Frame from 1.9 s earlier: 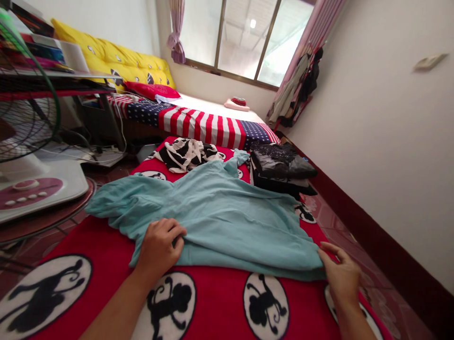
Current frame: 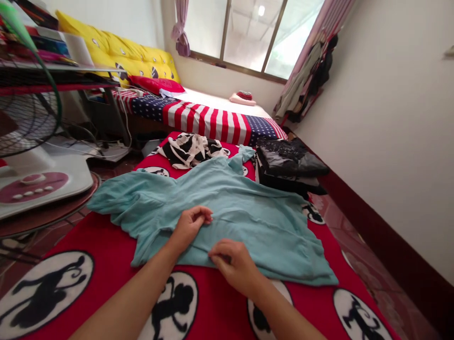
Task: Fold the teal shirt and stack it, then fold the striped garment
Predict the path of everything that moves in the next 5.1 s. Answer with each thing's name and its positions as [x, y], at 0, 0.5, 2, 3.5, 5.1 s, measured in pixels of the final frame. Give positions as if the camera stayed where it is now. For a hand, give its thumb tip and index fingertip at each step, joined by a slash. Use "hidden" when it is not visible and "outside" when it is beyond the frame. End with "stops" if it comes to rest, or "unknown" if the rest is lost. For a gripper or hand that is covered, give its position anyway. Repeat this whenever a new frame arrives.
teal hooded shirt: [220, 213] [215, 212] [215, 216] [229, 216] [214, 230]
left hand: [208, 215]/[212, 215] [220, 234]/[224, 218] [220, 233]/[226, 217] [239, 143]/[237, 143] unknown
right hand: [215, 254]/[205, 255] [245, 248]/[247, 223] [293, 194]/[291, 190] [279, 222]/[273, 216] [286, 223]/[280, 217]

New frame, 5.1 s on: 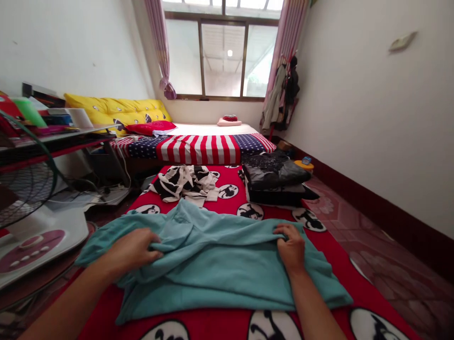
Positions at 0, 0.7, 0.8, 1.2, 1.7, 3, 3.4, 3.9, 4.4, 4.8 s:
teal hooded shirt: [209, 260] [209, 254] [209, 254] [207, 255] [217, 252] [204, 260] [204, 260] [202, 259] [202, 256] [213, 253]
right hand: [283, 238]/[275, 232] [312, 245]/[305, 231] [320, 240]/[316, 228] [299, 223]/[304, 224] [262, 219]/[262, 218] [294, 227]/[301, 222] [300, 233]/[305, 230] [306, 234]/[306, 235] [283, 232]/[283, 219] [267, 244]/[267, 228]

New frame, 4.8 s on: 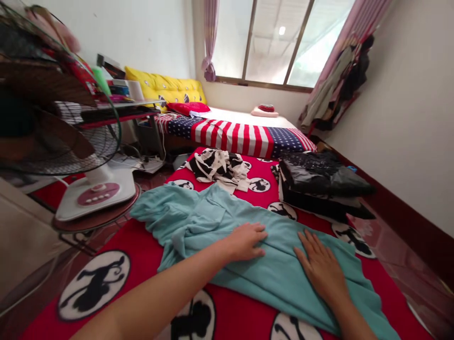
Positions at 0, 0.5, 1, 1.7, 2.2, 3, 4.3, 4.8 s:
left hand: [265, 250]/[269, 233] [189, 239]/[192, 226] [204, 277]/[216, 244] [217, 220]/[227, 202] [212, 223]/[213, 222] [226, 199]/[221, 201] [231, 201]/[226, 203] [243, 230]/[249, 226]
right hand: [297, 250]/[299, 233] [264, 243]/[262, 234] [216, 251]/[223, 228] [285, 276]/[288, 249] [279, 297]/[275, 291] [332, 254]/[312, 250] unknown

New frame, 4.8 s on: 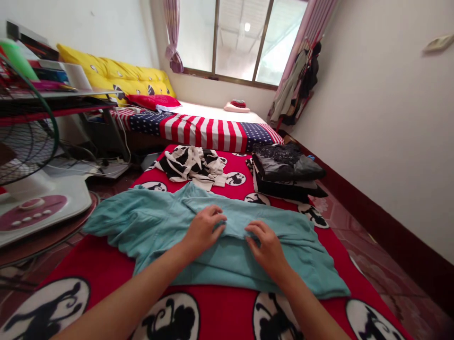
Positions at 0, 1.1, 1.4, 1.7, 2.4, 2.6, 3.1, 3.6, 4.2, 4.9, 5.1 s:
teal hooded shirt: [216, 241] [215, 239] [216, 239] [221, 239] [225, 238] stops
left hand: [222, 225]/[227, 221] [227, 227]/[230, 214] [230, 234]/[231, 217] [232, 236]/[231, 216] [192, 191]/[190, 184] [189, 192]/[189, 187] [171, 242]/[163, 249] [142, 289]/[127, 291] [136, 276]/[137, 275] [132, 272]/[136, 268] [129, 276]/[138, 265]
right hand: [251, 238]/[245, 232] [235, 222]/[231, 215] [272, 223]/[277, 211] [250, 217]/[250, 204] [236, 219]/[235, 206] stops

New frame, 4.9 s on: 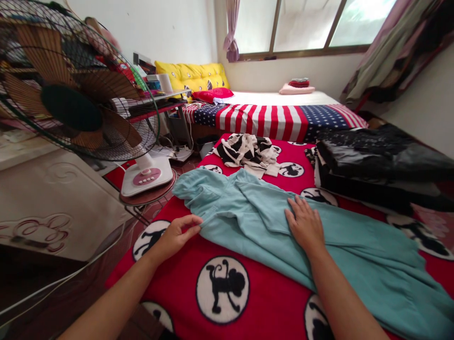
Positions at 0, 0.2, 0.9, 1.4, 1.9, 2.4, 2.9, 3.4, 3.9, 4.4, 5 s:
teal hooded shirt: [277, 225] [276, 226] [281, 228] [274, 223] [279, 227] [291, 234] stops
left hand: [201, 229]/[202, 227] [198, 231]/[203, 226] [271, 240]/[275, 217] [201, 198]/[196, 186] [218, 178]/[214, 167] [225, 218]/[231, 207] [227, 219]/[233, 217] [226, 222]/[228, 220] [226, 222]/[230, 222] [234, 215]/[242, 212] [252, 225]/[260, 214]
right hand: [288, 209]/[288, 199] [287, 209]/[288, 199] [289, 211]/[286, 205] [276, 217]/[273, 218] [278, 214]/[276, 217] [299, 207]/[291, 202] [288, 200]/[287, 197] [285, 200]/[284, 202] [304, 199]/[305, 201] [291, 210]/[281, 199] [298, 224]/[289, 213]

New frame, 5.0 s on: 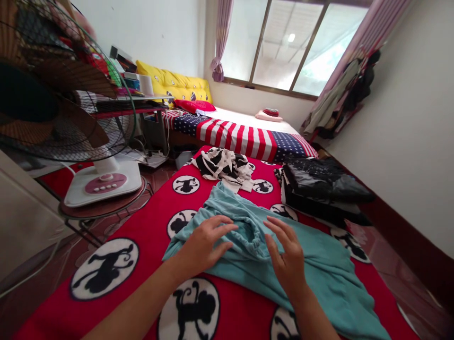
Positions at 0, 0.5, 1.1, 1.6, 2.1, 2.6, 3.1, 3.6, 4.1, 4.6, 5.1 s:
teal hooded shirt: [261, 247] [256, 245] [251, 244] [259, 250] [259, 249] [258, 248] [243, 242] [223, 233] [219, 232] [224, 236] [226, 233]
left hand: [227, 241]/[236, 230] [218, 233]/[223, 222] [225, 236]/[221, 210] [230, 233]/[235, 223] [242, 242]/[246, 242] [253, 241]/[256, 223] [257, 246]/[257, 225] [179, 204]/[196, 195] [192, 213]/[185, 201] [244, 215]/[241, 193] [228, 205]/[224, 189]
right hand: [269, 239]/[261, 228] [228, 197]/[229, 191] [219, 187]/[221, 188] [263, 221]/[261, 218] [272, 221]/[270, 220] [264, 233]/[258, 224] unknown

